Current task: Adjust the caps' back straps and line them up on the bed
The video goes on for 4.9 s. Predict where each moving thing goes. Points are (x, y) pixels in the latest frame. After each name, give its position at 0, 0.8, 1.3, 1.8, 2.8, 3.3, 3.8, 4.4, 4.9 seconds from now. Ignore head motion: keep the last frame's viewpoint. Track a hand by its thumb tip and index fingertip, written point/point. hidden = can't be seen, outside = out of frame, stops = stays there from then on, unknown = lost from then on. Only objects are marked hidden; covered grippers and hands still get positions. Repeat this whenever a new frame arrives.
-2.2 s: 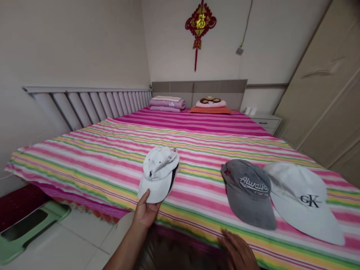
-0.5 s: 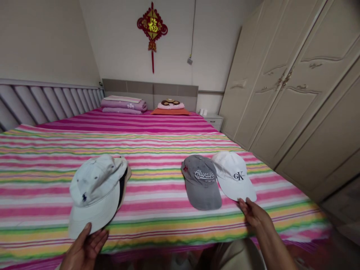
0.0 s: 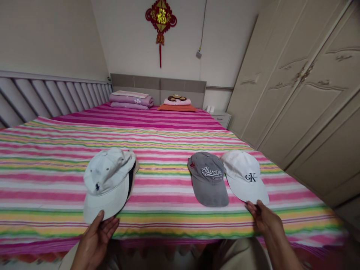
white cap with polo logo: (109, 182) (109, 182) (108, 182) (108, 182) (145, 194) (165, 228) (161, 263) (166, 268) (171, 268)
left hand: (106, 215)/(106, 214) (106, 215)/(106, 214) (106, 215)/(106, 214) (102, 216)/(101, 211) (131, 246)/(136, 229) (130, 235)/(142, 232) (130, 220)/(141, 219) (138, 225)/(146, 221) (149, 224)/(153, 218)
right hand: (254, 201)/(257, 202) (214, 202)/(219, 204) (216, 201)/(221, 204) (218, 203)/(221, 206) (182, 215)/(174, 215) (184, 210)/(174, 206) (197, 240)/(181, 231) (205, 248)/(194, 236) (208, 235)/(201, 230)

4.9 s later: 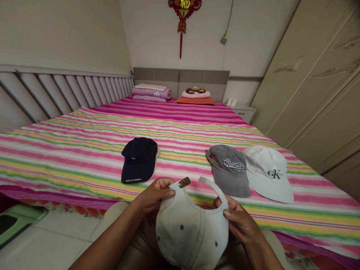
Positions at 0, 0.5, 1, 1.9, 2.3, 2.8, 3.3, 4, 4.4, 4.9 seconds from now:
white cap with polo logo: (192, 227) (191, 234) (192, 241) (194, 248) (193, 250) stops
left hand: (175, 193)/(176, 190) (185, 189)/(185, 188) (190, 196)/(192, 192) (190, 206)/(194, 195) (190, 205)/(194, 196) (196, 214)/(200, 200) (198, 217)/(202, 202) (197, 216)/(204, 202) (196, 217)/(204, 202) (196, 215)/(204, 197)
right hand: (226, 210)/(219, 207) (231, 214)/(224, 212) (232, 211)/(230, 215) (221, 216)/(218, 216) (214, 215)/(215, 219) (207, 208)/(210, 224) (205, 212)/(210, 226) (202, 210)/(209, 224) stops

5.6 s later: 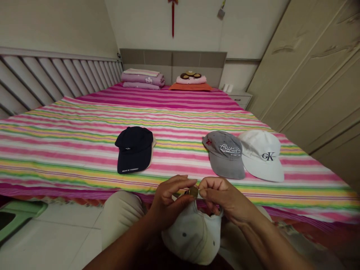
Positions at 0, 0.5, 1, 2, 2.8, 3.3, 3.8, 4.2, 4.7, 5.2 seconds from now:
white cap with polo logo: (191, 232) (191, 232) (191, 232) (190, 230) (189, 231) (190, 231) (188, 229) (194, 219) (193, 204) (188, 189)
left hand: (194, 199)/(198, 181) (190, 195)/(192, 178) (192, 194)/(188, 170) (189, 191)/(189, 174) (186, 187)/(187, 191) (186, 186)/(186, 186) (189, 189)/(186, 192) (180, 173)/(181, 182) (176, 156)/(181, 157) (164, 161)/(176, 160)
right hand: (198, 191)/(202, 197) (199, 187)/(204, 194) (199, 190)/(203, 200) (195, 189)/(200, 198) (193, 199)/(192, 199) (201, 183)/(196, 187) (203, 192)/(202, 202) (215, 187)/(211, 188) (221, 179)/(206, 178) (218, 147)/(210, 148)

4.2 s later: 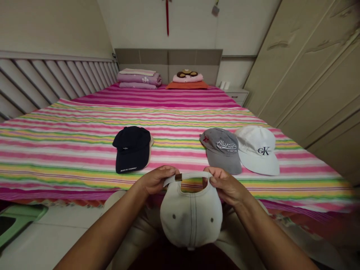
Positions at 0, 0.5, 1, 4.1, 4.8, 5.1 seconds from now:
white cap with polo logo: (191, 213) (189, 198) (185, 185) hidden (184, 179) (184, 178)
left hand: (176, 169)/(178, 178) (172, 154)/(177, 154) (161, 159)/(173, 157) unknown
right hand: (211, 181)/(207, 182) (216, 173)/(202, 173) (213, 143)/(205, 145) unknown

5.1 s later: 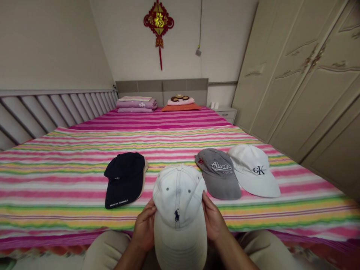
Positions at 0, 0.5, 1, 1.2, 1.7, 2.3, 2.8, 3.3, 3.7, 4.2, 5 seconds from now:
white cap with polo logo: (179, 212) (184, 213) (176, 194) (180, 178) (183, 168) (182, 173) (180, 173) (179, 174) (172, 173) stops
dark navy cap: (125, 178) (125, 178) (125, 178) (125, 178) (125, 178) (125, 178) (125, 178) (125, 178) (125, 178) (121, 178) (103, 176)
left hand: (159, 207)/(161, 192) (162, 202)/(167, 194) (160, 188)/(159, 182) (165, 173)/(163, 170) (173, 168)/(171, 168) (172, 172)/(170, 170) (177, 184)/(172, 174) (176, 190)/(172, 180) (139, 206)/(140, 203) (117, 203)/(113, 203) (101, 194)/(98, 193)
right hand: (201, 191)/(189, 191) (206, 188)/(187, 187) (196, 198)/(190, 194) (194, 193)/(194, 183) (195, 184)/(195, 178) (197, 191)/(198, 187) (193, 202)/(189, 188) (199, 203)/(191, 190) (187, 228)/(178, 220) (180, 239)/(173, 236) (181, 239)/(174, 237)

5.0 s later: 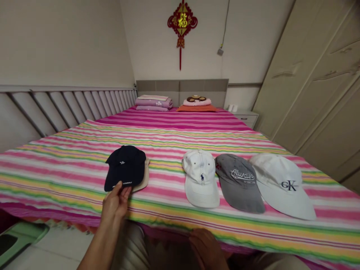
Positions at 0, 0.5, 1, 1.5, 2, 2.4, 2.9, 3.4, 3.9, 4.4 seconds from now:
dark navy cap: (125, 167) (153, 190) (197, 226) (202, 239) (206, 248) (212, 261) outside outside outside outside
right hand: (196, 243)/(190, 239) (212, 228)/(200, 205) (225, 228)/(215, 218) (237, 240)/(227, 225) (250, 253)/(241, 239) (262, 256)/(246, 251) (250, 225)/(238, 225) (228, 221)/(227, 230) (226, 221)/(230, 235) (222, 228)/(222, 236)

